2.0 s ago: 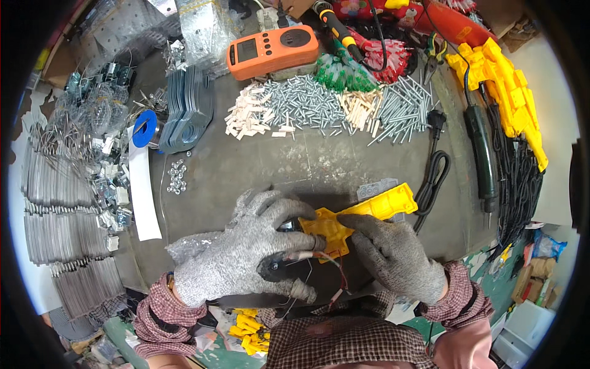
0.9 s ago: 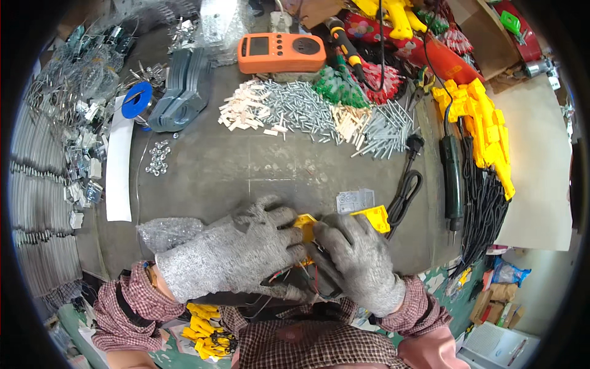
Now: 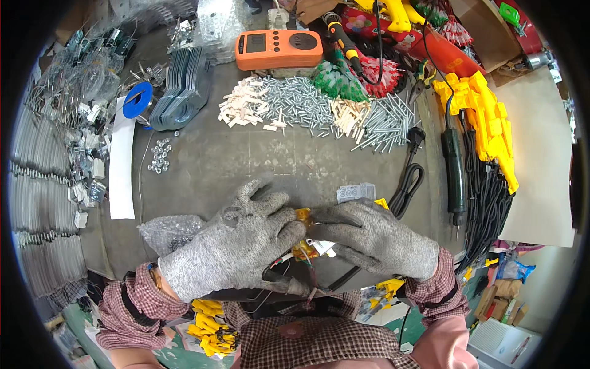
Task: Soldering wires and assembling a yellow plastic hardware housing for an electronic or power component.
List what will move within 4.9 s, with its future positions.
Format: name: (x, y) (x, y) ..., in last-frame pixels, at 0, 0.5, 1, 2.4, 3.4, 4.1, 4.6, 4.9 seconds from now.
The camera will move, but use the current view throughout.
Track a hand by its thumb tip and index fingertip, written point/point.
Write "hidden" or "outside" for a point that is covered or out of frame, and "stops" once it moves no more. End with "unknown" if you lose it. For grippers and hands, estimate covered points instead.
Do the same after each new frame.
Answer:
yellow plastic housing with heater and wiring: (306, 234) (299, 222) (308, 232) stops
black and orange soldering iron: (337, 31) (337, 31) (337, 31) (355, 151) (357, 153) (385, 211) stops
thin solder wire from blue spool: (140, 173) (140, 173) (146, 191) (179, 185) (185, 197) (195, 194) stops
left hand: (295, 285)/(291, 232) (286, 292)/(299, 246) (150, 275)/(151, 254) (254, 248)/(257, 236) (236, 272)/(236, 265) (286, 279)/(295, 258) stops
right hand: (340, 248)/(313, 227) (324, 256)/(305, 237) (344, 245)/(322, 226) (385, 110)/(361, 117) (394, 110)/(367, 119) (421, 169)/(398, 180) (422, 175)/(399, 177) (424, 176)/(401, 177)

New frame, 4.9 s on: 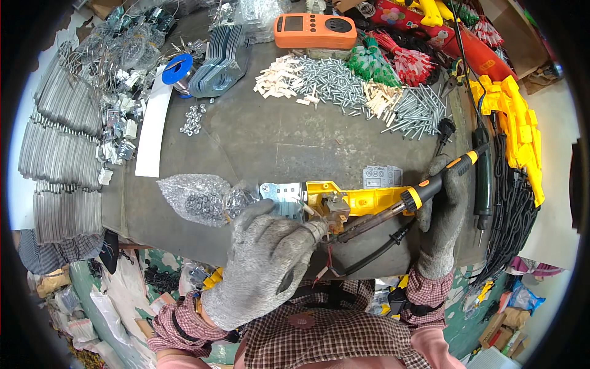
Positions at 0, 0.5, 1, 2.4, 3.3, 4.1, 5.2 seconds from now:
yellow plastic housing with heater and wiring: (332, 205) (330, 206) (329, 204) (320, 190) stops
black and orange soldering iron: (411, 199) (447, 191) (454, 190) (450, 214) (409, 226) (407, 225) (402, 225)
thin solder wire from blue spool: (224, 155) hidden hidden hidden (217, 215) hidden (199, 214)
left hand: (302, 249)/(318, 226) (301, 263)/(333, 250) (293, 259)/(316, 251) (268, 259)/(276, 254) (292, 252)/(305, 229) (286, 213)/(285, 181) (303, 228)/(321, 205)
right hand: (453, 164)/(430, 165) (474, 182)/(465, 163) (488, 176)/(470, 168) (475, 217)/(464, 209) (449, 224)/(432, 212) (446, 222)/(429, 212) (441, 221)/(426, 213)

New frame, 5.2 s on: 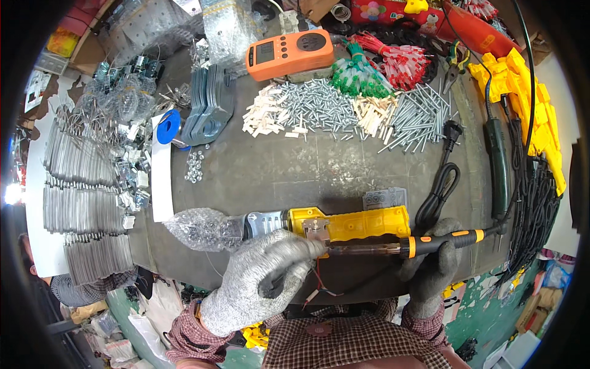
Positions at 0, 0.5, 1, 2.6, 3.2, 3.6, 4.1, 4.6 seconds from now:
black and orange soldering iron: (408, 246) (408, 250) (412, 253) (408, 259) (415, 260) stops
left hand: (304, 264)/(317, 242) (305, 276)/(323, 242) (298, 269)/(319, 227) (308, 269)/(319, 225) stops
right hand: (449, 242)/(435, 230) (450, 242)/(436, 232) (453, 246)/(442, 236) (452, 258)/(438, 237) (452, 262)/(439, 245) (456, 262)/(446, 236) (451, 262)/(438, 245) (455, 259)/(448, 230)

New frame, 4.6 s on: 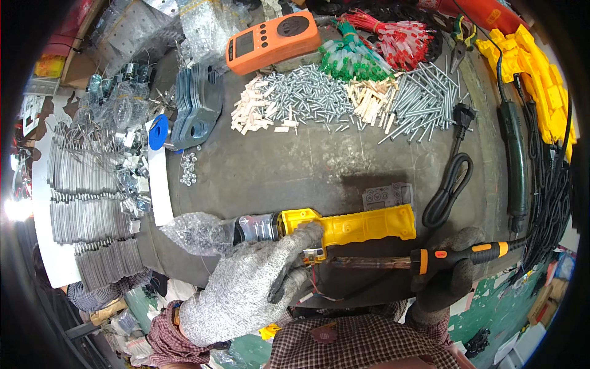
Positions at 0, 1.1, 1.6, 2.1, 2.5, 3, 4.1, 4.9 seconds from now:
yellow plastic housing with heater and wiring: (309, 227) (310, 227) (310, 227) (310, 231) (313, 213) (313, 213) (307, 218) (306, 226)
black and orange soldering iron: (419, 262) (421, 261) (420, 260) (431, 259) (446, 224) (428, 213) (416, 229) (415, 248)
left hand: (301, 277)/(312, 225) (304, 276)/(314, 224) (302, 279)/(311, 226) (273, 289)/(281, 247) (287, 313)/(292, 300) (280, 278)/(280, 267) (307, 295)/(320, 281) (309, 288)/(318, 273)
right hand: (465, 264)/(459, 230) (470, 265)/(456, 237) (465, 270)/(455, 238) (470, 271)/(468, 232) (474, 240)/(492, 210) (470, 213)/(453, 196) (461, 226)/(441, 217) (462, 253)/(445, 224)

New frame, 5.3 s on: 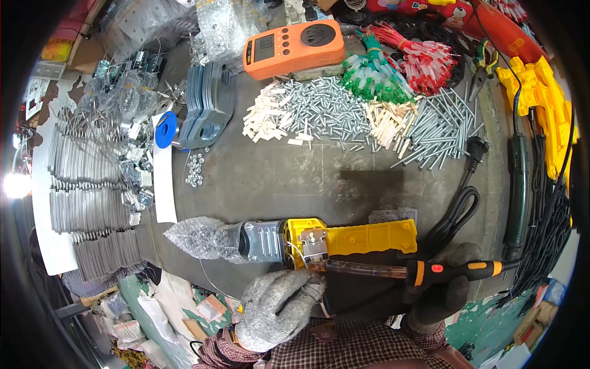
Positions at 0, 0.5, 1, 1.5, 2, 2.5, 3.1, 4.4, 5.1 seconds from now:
black and orange soldering iron: (416, 273) (420, 268) (426, 257) (424, 258) (425, 257) (424, 256) (419, 250) (412, 259) (413, 268)
thin solder wire from blue spool: (206, 277) (207, 262) (223, 263) (202, 211) (203, 209) (201, 208) (199, 270) stops
left hand: (305, 299)/(320, 286) (238, 307)/(242, 289) (285, 309)/(290, 297) (289, 294)/(291, 273) (292, 294)/(293, 272) (285, 290)/(298, 272) (313, 308)/(335, 291) (311, 299)/(325, 282) (308, 297)/(313, 281)
right hand: (457, 285)/(449, 254) (460, 267)/(452, 247) (460, 262)/(456, 242) (463, 264)/(458, 238) (463, 261)/(458, 237) (460, 259)/(456, 237) (457, 261)/(445, 239) (453, 262)/(445, 243) (457, 267)/(446, 248)

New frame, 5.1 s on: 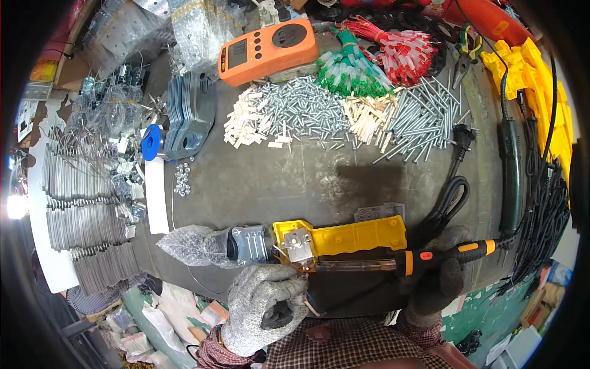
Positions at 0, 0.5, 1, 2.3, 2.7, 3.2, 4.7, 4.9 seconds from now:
black and orange soldering iron: (405, 263) (408, 263) (415, 263) (360, 21) (334, 11) stops
left hand: (300, 298)/(302, 283) (301, 301)/(302, 283) (299, 299)/(301, 284) (302, 286)/(301, 280) (301, 286)/(302, 277) (301, 295)/(302, 281) (303, 284)/(306, 282) (301, 285)/(302, 283)
right hand: (449, 260)/(438, 241) (451, 264)/(440, 243) (465, 263)/(446, 242) (374, 54)/(378, 20) (392, 80)/(373, 37) (318, 267)/(296, 239) (319, 257)/(303, 230) (321, 257)/(305, 231)

